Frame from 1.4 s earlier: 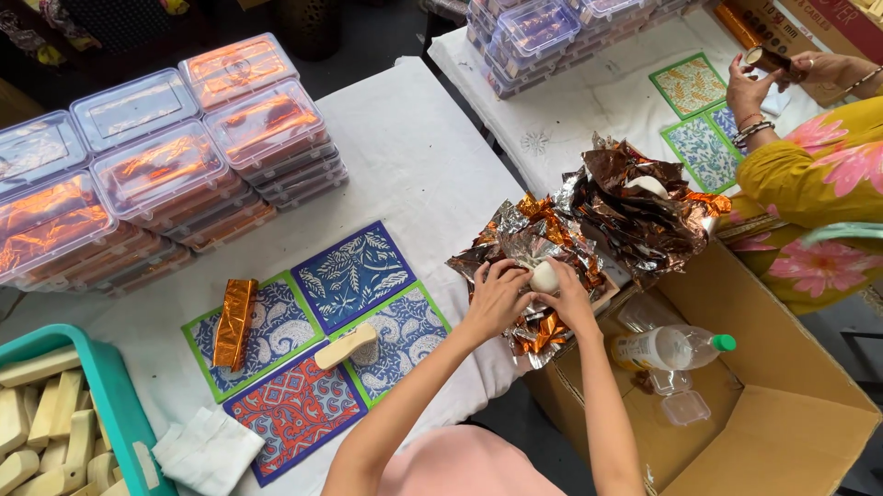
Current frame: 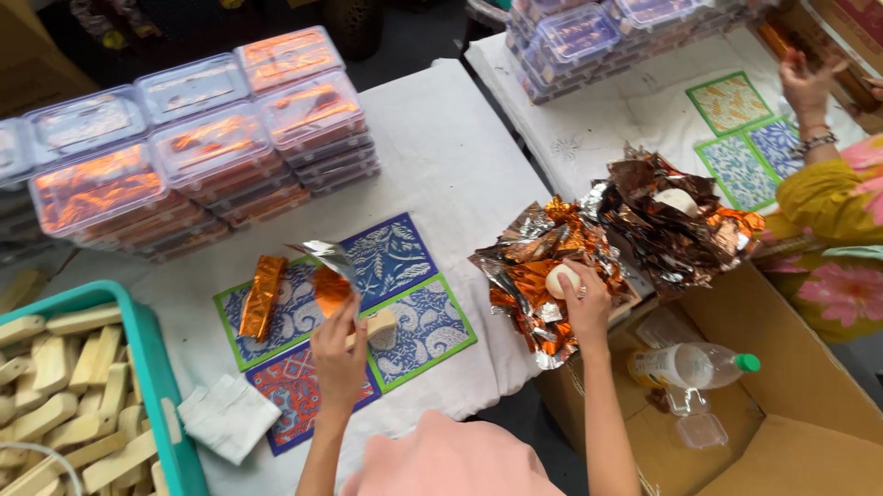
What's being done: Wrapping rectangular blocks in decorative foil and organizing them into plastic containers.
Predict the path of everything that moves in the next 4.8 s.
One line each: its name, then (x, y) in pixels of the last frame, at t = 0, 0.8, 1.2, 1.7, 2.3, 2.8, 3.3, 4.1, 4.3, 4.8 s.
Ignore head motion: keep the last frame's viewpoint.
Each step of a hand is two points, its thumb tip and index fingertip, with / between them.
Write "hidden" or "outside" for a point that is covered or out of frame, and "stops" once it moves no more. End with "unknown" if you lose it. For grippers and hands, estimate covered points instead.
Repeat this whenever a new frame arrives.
orange and silver foil sheet: (328, 276) (415, 312) (352, 295) (383, 314) (401, 307) (369, 343) (388, 339) (370, 322) stops
left hand: (365, 322)/(355, 296) (423, 383)/(428, 372) (346, 358)/(367, 336) (374, 351)/(350, 326) (387, 358)/(389, 344) (360, 342)/(367, 336) (358, 341)/(361, 326) (373, 371)/(377, 340) (369, 369)/(363, 340) (377, 368)/(380, 349)
right hand: (558, 276)/(565, 261) (441, 289)/(443, 277) (395, 339)/(389, 327) (424, 311)/(425, 300) (439, 307)/(448, 303) (381, 394)/(368, 369) (435, 305)/(426, 298) (414, 298)/(415, 281) (413, 294)/(413, 279) (403, 303)/(403, 292)

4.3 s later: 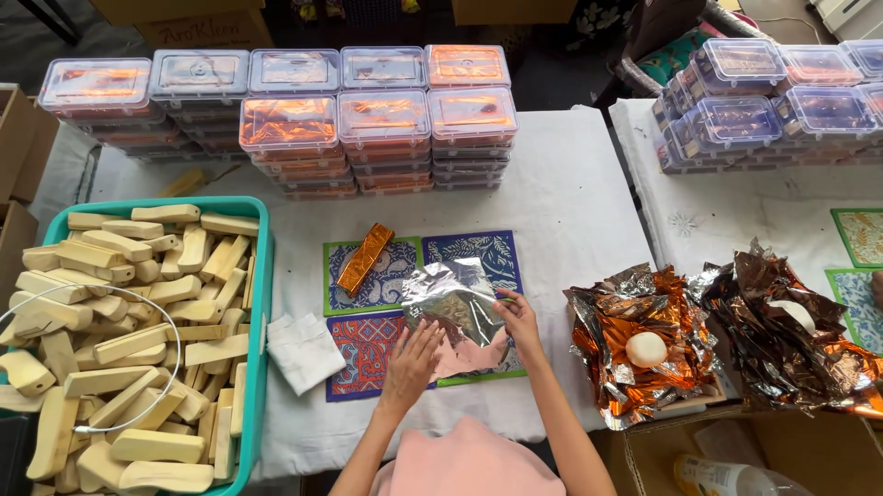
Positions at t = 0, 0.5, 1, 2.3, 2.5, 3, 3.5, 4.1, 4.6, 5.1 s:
pair of pale wooden blocks: hidden hidden hidden (466, 311) (456, 324) (447, 335) stops
orange and silver foil sheet: (454, 317) (455, 317) (442, 305) (449, 298) (442, 303) stops
left hand: (436, 357)/(442, 328) (445, 358)/(457, 342) (429, 339)/(435, 317) (456, 348)/(445, 329) (437, 345)/(421, 319) (432, 357)/(425, 325) (430, 347)/(419, 333) (434, 354)/(424, 320) stops
right hand: (495, 305)/(498, 291) (485, 309)/(487, 299) (468, 327)/(465, 298) (473, 327)/(482, 299) (463, 339)/(468, 311) (457, 355)/(452, 318) (461, 346)/(454, 320) (470, 349)/(461, 316) stops

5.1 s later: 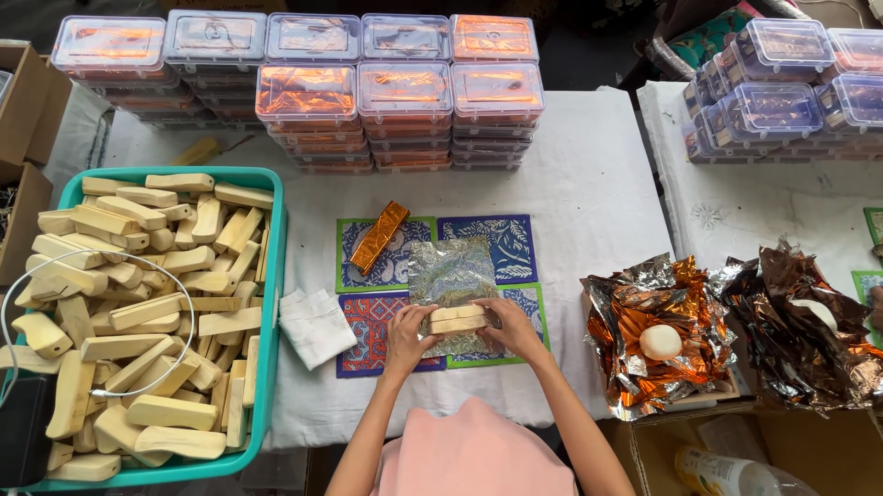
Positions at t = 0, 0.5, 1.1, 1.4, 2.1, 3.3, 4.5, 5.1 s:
left hand: (441, 338)/(434, 306) (447, 342)/(431, 301) (434, 353)/(431, 347) (435, 342)/(430, 335) (441, 332)/(442, 312) (458, 330)/(459, 317) (452, 331)/(450, 310) (444, 325)/(447, 294)
right hand: (483, 334)/(474, 301) (480, 336)/(475, 301) (472, 347)/(474, 301) (468, 351)/(468, 302) (475, 331)/(472, 301) (477, 311)/(479, 308) (471, 331)/(463, 303) (470, 322)/(459, 290)

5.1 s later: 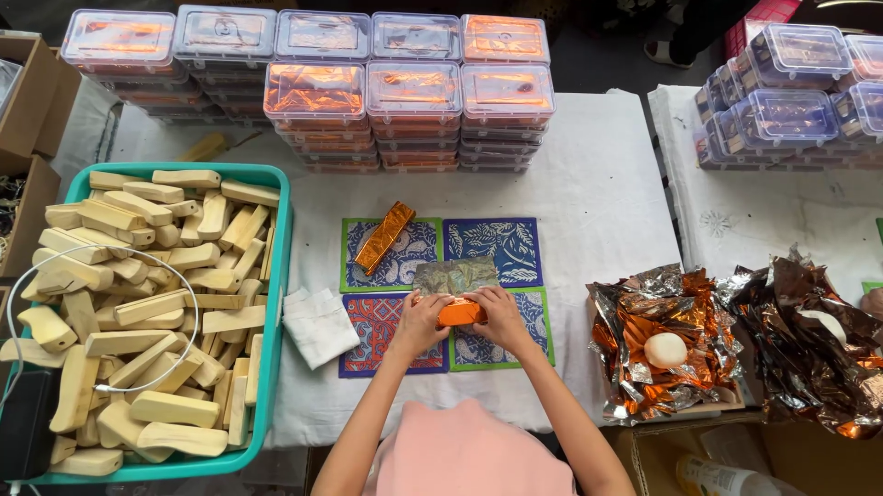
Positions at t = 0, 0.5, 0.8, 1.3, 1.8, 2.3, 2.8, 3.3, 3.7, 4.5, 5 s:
left hand: (448, 328)/(452, 297) (448, 325)/(448, 294) (444, 325)/(444, 292) (438, 283)/(425, 253) (446, 294)/(439, 283) (448, 296)/(442, 285) (448, 302)/(445, 296) (439, 326)/(441, 302) (439, 323)/(441, 300) (438, 316)/(439, 300) (452, 319)/(443, 292)
right hand: (475, 325)/(464, 293) (478, 325)/(470, 294) (480, 320)/(472, 291) (478, 322)/(476, 291) (478, 322)/(474, 290) (467, 310)/(488, 260) (486, 301)/(475, 291) (490, 305)/(477, 294) (480, 320)/(476, 296) (479, 309)/(477, 298) (477, 304)/(474, 294)

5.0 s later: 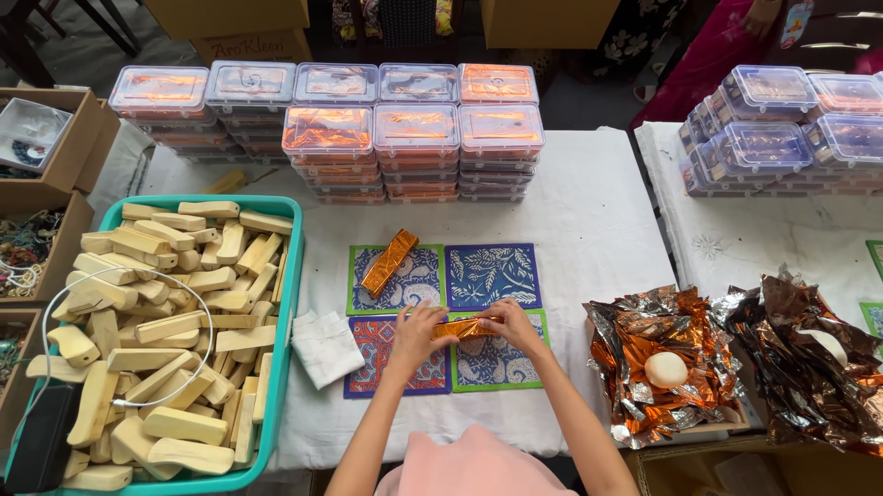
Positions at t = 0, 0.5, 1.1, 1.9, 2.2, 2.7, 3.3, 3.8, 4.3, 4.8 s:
orange and silver foil sheet: (462, 328) (466, 330) (475, 364) (470, 361) (474, 364) (446, 324) (418, 273) (416, 267) (412, 265) (406, 266)
left hand: (454, 338)/(445, 312) (452, 349)/(450, 321) (464, 382)/(457, 362) (460, 373)/(462, 363) (464, 376)/(466, 368) (438, 339)/(440, 336) (411, 295)/(395, 276) (405, 288)/(393, 278) (397, 281)/(384, 273) (391, 278)/(379, 275)
right hand: (478, 323)/(476, 315) (479, 325)/(479, 316) (506, 316)/(515, 298) (512, 308)/(508, 306) (503, 313)/(502, 317) (462, 363)/(476, 341) stops

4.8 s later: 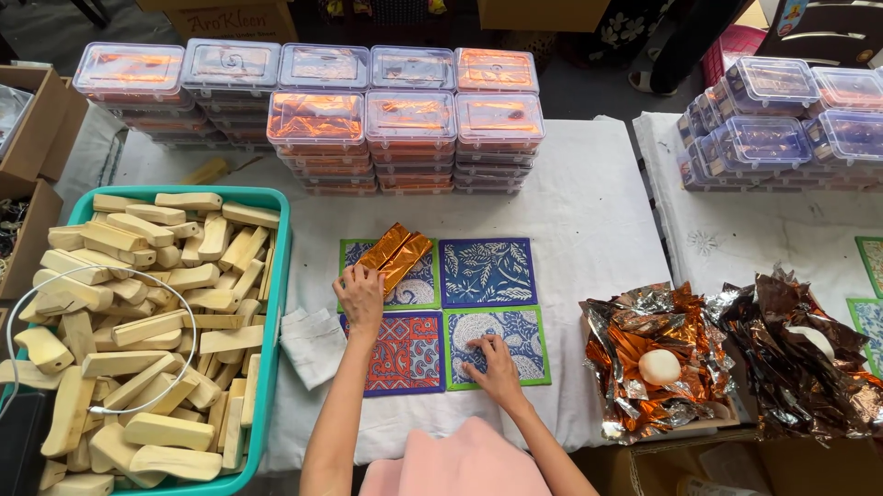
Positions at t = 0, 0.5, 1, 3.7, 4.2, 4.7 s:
left hand: (385, 275)/(372, 272) (392, 300)/(379, 291) (459, 361)/(456, 334) (464, 376)/(459, 342) (465, 379)/(460, 345) (466, 387)/(459, 359)

